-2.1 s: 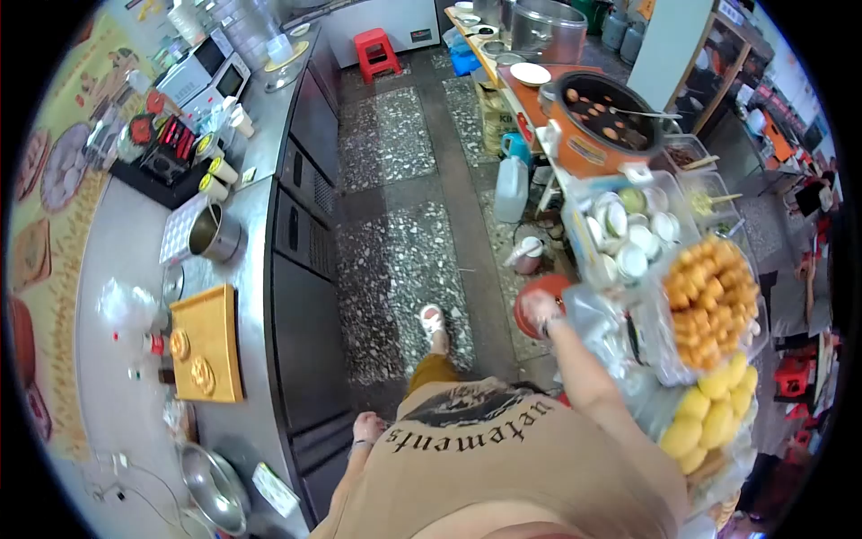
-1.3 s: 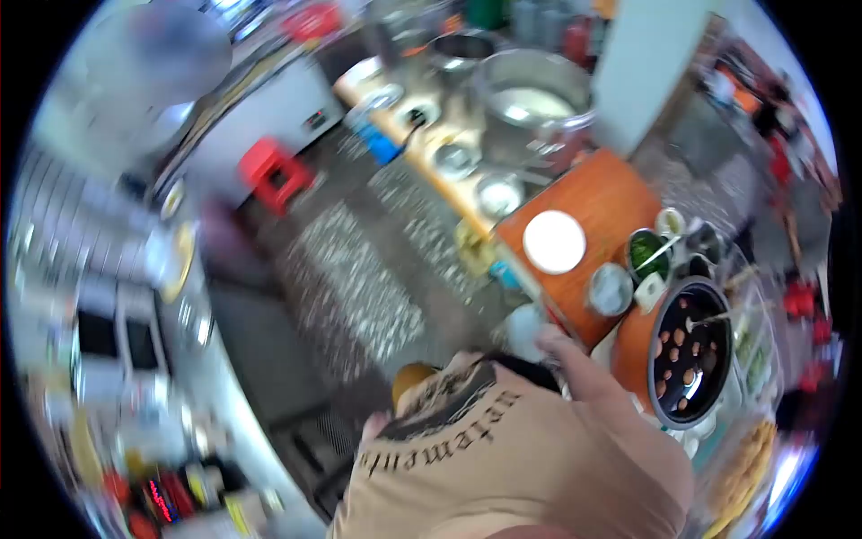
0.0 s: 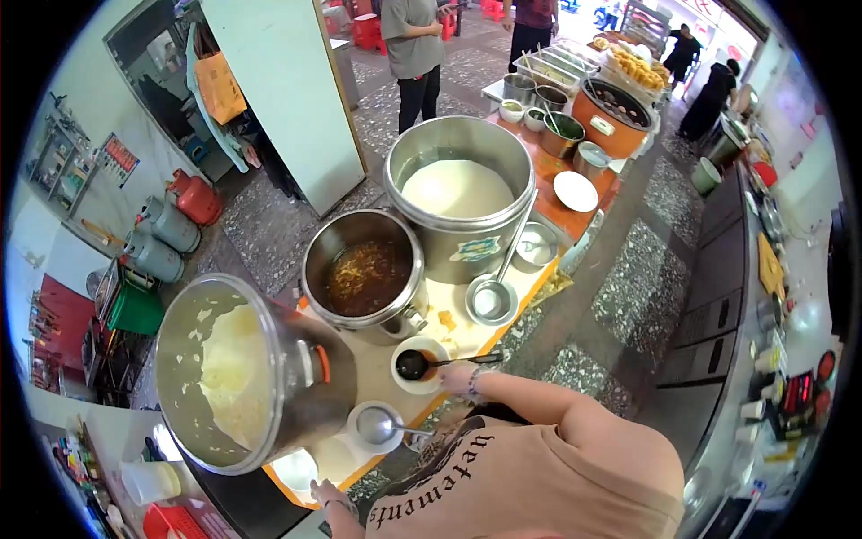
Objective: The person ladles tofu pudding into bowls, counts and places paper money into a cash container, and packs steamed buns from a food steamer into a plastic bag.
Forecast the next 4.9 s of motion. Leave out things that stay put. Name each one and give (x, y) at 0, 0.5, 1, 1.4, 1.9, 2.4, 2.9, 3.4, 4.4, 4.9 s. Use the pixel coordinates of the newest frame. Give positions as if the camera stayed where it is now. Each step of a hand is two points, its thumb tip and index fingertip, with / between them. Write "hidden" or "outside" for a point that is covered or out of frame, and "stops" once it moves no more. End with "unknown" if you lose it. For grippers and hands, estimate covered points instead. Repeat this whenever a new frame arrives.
white serving bowl: (295, 468) (305, 468) (305, 482) (292, 477) (320, 517) (302, 511) (270, 498) (261, 490) (286, 496) (259, 504)
wide flat metal ladle: (384, 427) (384, 427) (384, 427) (384, 427) (382, 428) (370, 406) (322, 379) (277, 357) (212, 375) (243, 376)
left hand: (333, 482)/(329, 478) (314, 470)/(307, 465) (293, 461)/(294, 452) (288, 492)/(287, 494) (333, 537)/(335, 528) (327, 521)/(319, 509) (283, 516)/(276, 512) (265, 512)/(258, 503) (301, 518)/(301, 505) (274, 525)/(273, 518)
right hand: (444, 388)/(445, 384) (449, 441)/(452, 437) (450, 446)/(458, 443) (446, 418)/(452, 415) (407, 440)/(415, 438) (415, 399)/(415, 391) (371, 405)/(376, 397) (291, 434)/(296, 434) (230, 369)/(235, 356) (240, 353)/(242, 347)

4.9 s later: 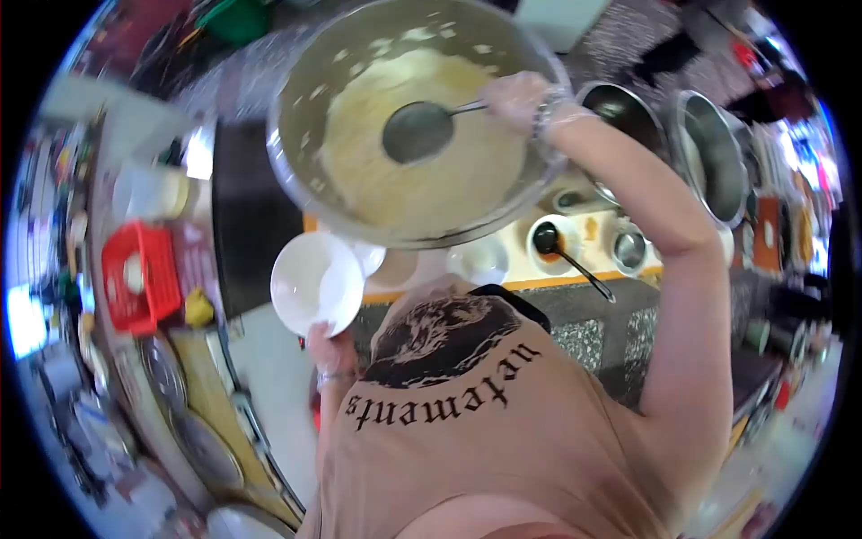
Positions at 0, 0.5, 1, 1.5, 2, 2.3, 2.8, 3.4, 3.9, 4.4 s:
white serving bowl: (317, 284) (303, 304) (269, 280) (265, 221) (332, 172) (323, 171) (315, 172) (290, 187) (288, 200) (336, 188)
wide flat metal ladle: (428, 127) (428, 168) (431, 190) (415, 119) (329, 75) (417, 70) (440, 118) (433, 150) (425, 70) (335, 95)
left hand: (321, 321)/(325, 311) (298, 341)/(300, 326) (237, 326)/(246, 298) (214, 264)/(239, 231) (268, 200)/(305, 170) (261, 212)/(288, 177) (255, 218)/(278, 185) (233, 236)/(252, 200) (231, 246)/(257, 207) (269, 218)/(303, 183)
right hand: (497, 110)/(497, 106) (465, 136)/(467, 131) (475, 159)/(477, 152) (477, 88)/(497, 76) (410, 38)/(402, 26) (476, 41)/(470, 33) (473, 76)/(469, 74) (484, 120)/(486, 117) (480, 39)/(492, 37) (411, 55)/(411, 42)

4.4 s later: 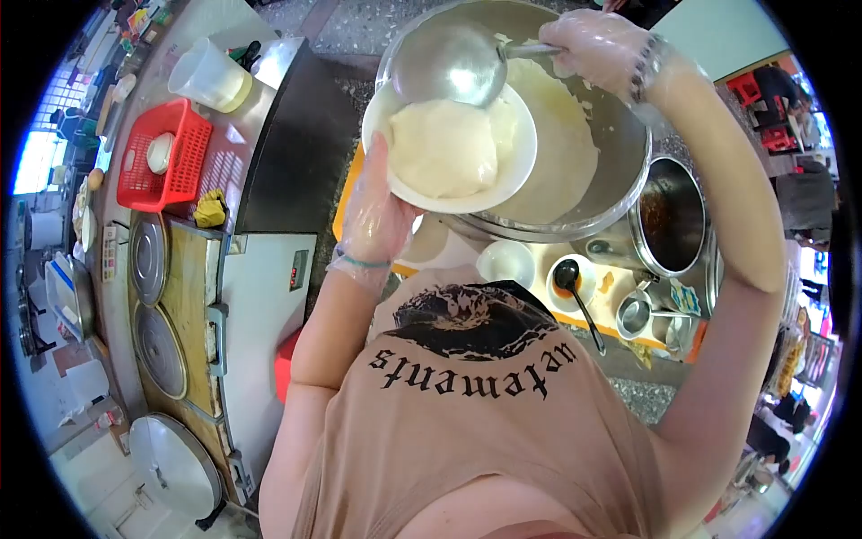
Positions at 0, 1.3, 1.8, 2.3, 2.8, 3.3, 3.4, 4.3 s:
white serving bowl: (450, 140) (417, 149) (408, 158) (435, 169) (455, 198) (437, 238) (435, 253) (630, 482)
wide flat metal ladle: (461, 62) (533, 189) (537, 137) (483, 114) (489, 198) (570, 310) (532, 293) (622, 478)
left hand: (375, 136)/(415, 122) (338, 159)/(372, 138) (328, 166)/(369, 141) (353, 166)/(398, 145) (374, 211)/(416, 181) (356, 230)/(395, 211) (359, 239)/(398, 221) (650, 470)/(644, 459)
right hand: (564, 65)/(566, 55) (577, 164)/(576, 164) (600, 144)/(604, 143) (585, 103)/(595, 102) (608, 186)/(581, 153) (566, 351)/(567, 352) (529, 334)/(534, 333) (645, 515)/(648, 493)

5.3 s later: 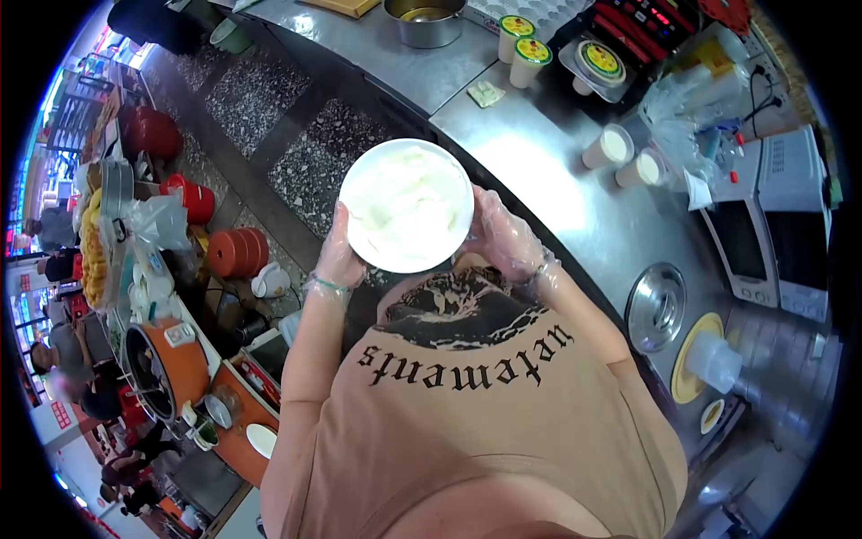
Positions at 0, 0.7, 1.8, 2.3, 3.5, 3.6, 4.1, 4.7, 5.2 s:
white serving bowl: (407, 205) (419, 46) (425, 16) outside stops
small steel syrup pot: (426, 16) (426, 16) outside outside outside outside outside outside outside
small steel syrup ladle: hidden (439, 43) (439, 43) (436, 3) outside outside (437, 19) outside outside
left hand: (340, 201)/(370, 190) (406, 57)/(413, 71) outside outside outside outside outside outside outside/(401, 0)
right hand: (487, 185)/(455, 187) (471, 64)/(458, 80) (457, 45)/(448, 55) outside outside outside (421, 14)/(427, 15) outside outside

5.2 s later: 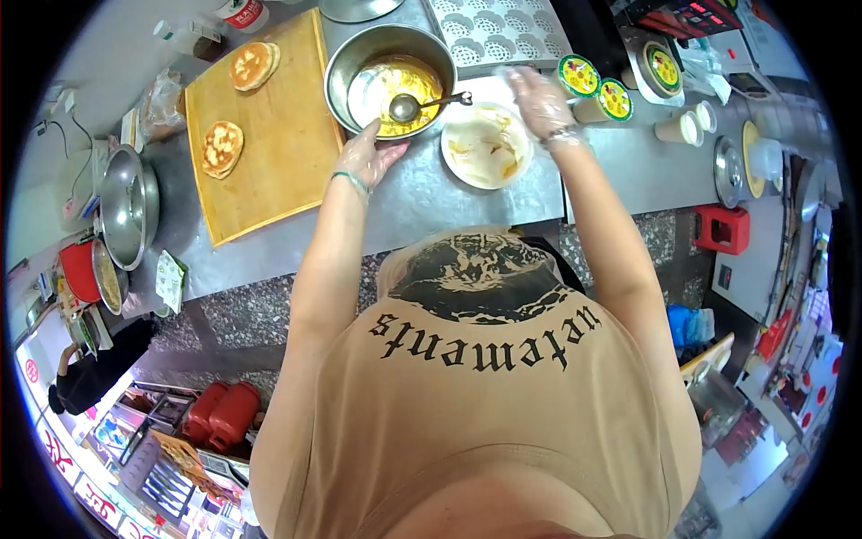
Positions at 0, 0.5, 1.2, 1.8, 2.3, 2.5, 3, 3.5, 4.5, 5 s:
white serving bowl: (486, 144) (497, 140) (546, 381) (588, 461) (597, 481) (597, 485) (581, 474) (574, 468) stops
metal sugar spoon: hidden hidden hidden hidden hidden hidden hidden (628, 455) (625, 430) (628, 429)
left hand: (378, 123)/(387, 127) (429, 148)/(452, 137) (502, 380)/(502, 351) (583, 465)/(574, 459) (610, 484)/(597, 480) (610, 487)/(599, 485) (593, 479)/(585, 477) (613, 465)/(613, 464) (627, 416)/(627, 413) (628, 414)/(627, 412)
right hand: (506, 73)/(511, 76) (523, 91)/(494, 114) (499, 278)/(495, 302) (547, 465)/(561, 453) (571, 488)/(587, 486) (576, 498)/(588, 488) (566, 490)/(572, 478) (587, 489)/(580, 487) (615, 427)/(616, 425) (619, 426)/(621, 423)

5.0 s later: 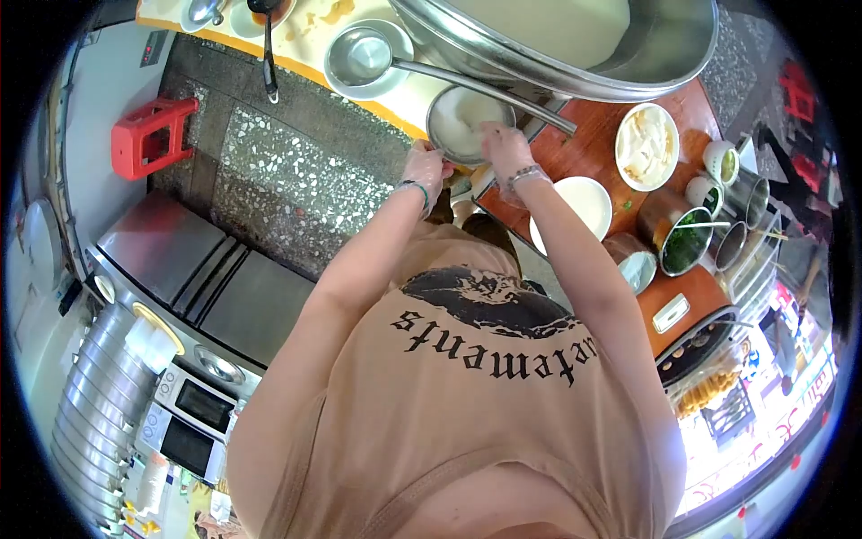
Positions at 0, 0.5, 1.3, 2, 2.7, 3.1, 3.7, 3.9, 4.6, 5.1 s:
metal sugar spoon: (471, 127) (484, 137) (671, 186) (681, 196) (692, 203) (701, 201) (660, 195) (530, 149) hidden hidden
left hand: (441, 150)/(441, 148) (413, 145)/(413, 140) (422, 137)/(419, 131) (431, 140)/(427, 133) (429, 135)/(426, 131) (427, 134)/(425, 131) (434, 140)/(429, 137) (443, 144)/(437, 138) (531, 193)/(533, 177) (646, 254)/(655, 201)
right hand: (484, 142)/(476, 125) (536, 137)/(519, 133) (686, 218)/(681, 206) (684, 214)/(683, 209) (684, 228)/(685, 217) (691, 226)/(691, 212) (652, 232)/(650, 215) (538, 171)/(534, 153) (646, 305)/(646, 284) (594, 389)/(613, 372)

